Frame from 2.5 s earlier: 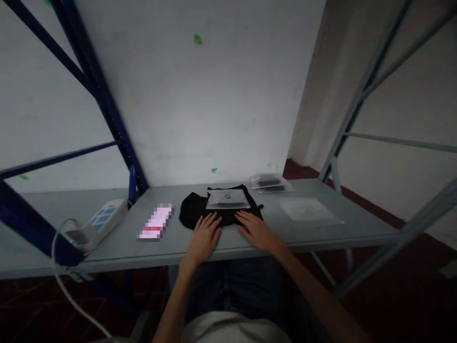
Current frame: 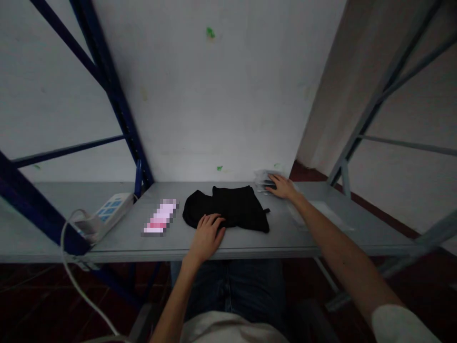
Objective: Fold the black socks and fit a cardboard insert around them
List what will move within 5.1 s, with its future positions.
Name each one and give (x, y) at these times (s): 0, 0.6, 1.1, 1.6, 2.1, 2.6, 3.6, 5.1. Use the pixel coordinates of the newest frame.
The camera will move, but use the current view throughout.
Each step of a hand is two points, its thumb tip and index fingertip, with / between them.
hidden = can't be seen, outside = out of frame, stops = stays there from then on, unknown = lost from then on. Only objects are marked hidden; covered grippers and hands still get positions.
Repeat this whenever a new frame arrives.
left hand: (223, 229)/(226, 221) (223, 228)/(226, 221) (223, 229)/(225, 221) (221, 222)/(222, 216) (219, 193)/(218, 188) (215, 190)/(217, 187) (197, 193)/(197, 189) (189, 202)/(188, 199)
right hand: (265, 187)/(268, 175) (270, 189)/(271, 174) (274, 190)/(268, 176) (246, 191)/(242, 182) (245, 193)/(242, 190) (247, 192)/(243, 189) (251, 212)/(249, 206) (263, 203)/(261, 205)

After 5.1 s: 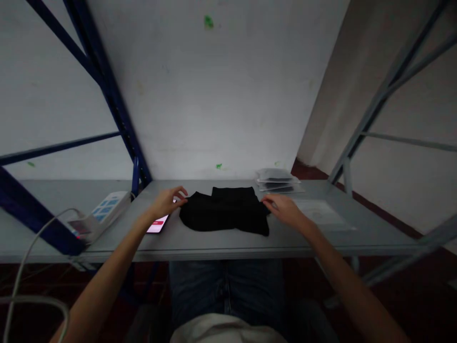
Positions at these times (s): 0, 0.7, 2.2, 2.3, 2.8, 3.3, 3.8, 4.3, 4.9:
black socks: (224, 205) (221, 205) (229, 201) (227, 202) (232, 202) (241, 200) (241, 201) stops
left hand: (187, 201)/(186, 197) (191, 202)/(186, 200) (218, 187)/(214, 190) (214, 195)/(207, 202) (220, 202)/(212, 204) (228, 191)/(224, 178) (237, 210)/(231, 198) (224, 211)/(226, 206) (225, 212)/(232, 204)
right hand: (264, 201)/(261, 203) (230, 198)/(226, 190) (241, 207)/(238, 197) (241, 208)/(238, 198) (271, 196)/(269, 188) (257, 202)/(254, 193) (256, 202)/(253, 199) (252, 203)/(251, 201) (326, 243)/(322, 229)

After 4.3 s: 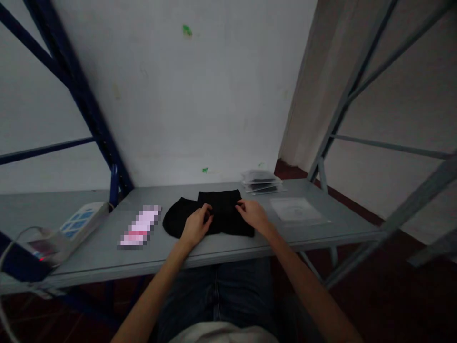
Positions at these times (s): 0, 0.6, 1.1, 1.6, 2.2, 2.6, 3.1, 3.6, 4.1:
black socks: (224, 207) (222, 208) (220, 209) (220, 210) (218, 212) (213, 215) stops
frosted plastic sleeve with round logo: (296, 210) (296, 210) (296, 216) (290, 211) (286, 207) (222, 198) (226, 203) (218, 201) (204, 204)
left hand: (212, 216)/(213, 210) (212, 216)/(219, 207) (212, 216)/(219, 207) (212, 217)/(219, 208) (212, 217)/(219, 208) (212, 213)/(211, 197) (208, 215)/(215, 208) (212, 214)/(216, 205) (217, 217)/(220, 214)
right hand: (239, 205)/(238, 203) (307, 238)/(304, 225) (308, 237)/(303, 235) (295, 228)/(289, 224) (291, 220)/(287, 219) (229, 203)/(225, 202) (239, 219)/(236, 204) (237, 207)/(233, 207) (222, 213)/(219, 214)

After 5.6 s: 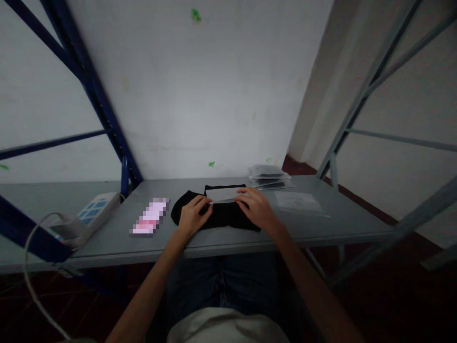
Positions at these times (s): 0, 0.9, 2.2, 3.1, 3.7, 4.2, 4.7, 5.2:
black socks: (227, 208) (227, 208) (227, 208) (224, 198) (218, 198) (216, 193) (212, 194) (210, 198)
frosted plastic sleeve with round logo: (225, 195) (223, 184) (211, 183) (201, 195) (200, 192) (204, 187) (204, 191) (202, 196)
left hand: (211, 205)/(213, 203) (210, 201)/(210, 203) (197, 200)/(201, 193) (199, 202)/(203, 195) (205, 204)/(209, 196) (206, 202)/(212, 193) (215, 204)/(221, 196) (211, 206)/(215, 197)
right hand: (239, 201)/(234, 202) (226, 198)/(222, 191) (232, 187)/(233, 186) (230, 200)/(232, 195) (227, 198)/(222, 195) (220, 188)/(218, 186) (214, 188)/(213, 187) (213, 196)/(212, 197)

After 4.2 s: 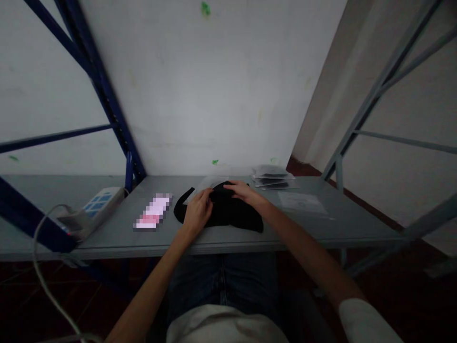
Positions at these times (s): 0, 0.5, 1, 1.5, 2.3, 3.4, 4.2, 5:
black socks: (223, 191) (218, 192) (216, 196) (216, 199) (223, 204) (223, 201) (224, 202) (228, 185)
frosted plastic sleeve with round logo: (208, 185) (207, 188) (206, 194) (209, 193) (223, 200) (223, 199) (224, 202) (227, 185)
left hand: (210, 200)/(215, 191) (218, 202)/(224, 195) (214, 203)/(218, 195) (213, 204)/(211, 195) (207, 217)/(207, 208) (201, 211)/(202, 213) (206, 198)/(202, 206) (198, 183)/(197, 185)
right hand: (223, 186)/(221, 184) (217, 186)/(217, 185) (217, 194)/(215, 195) (225, 195)/(221, 187) (239, 208)/(239, 202) (233, 211)/(231, 212) (242, 201)/(245, 206) (247, 186)/(248, 188)

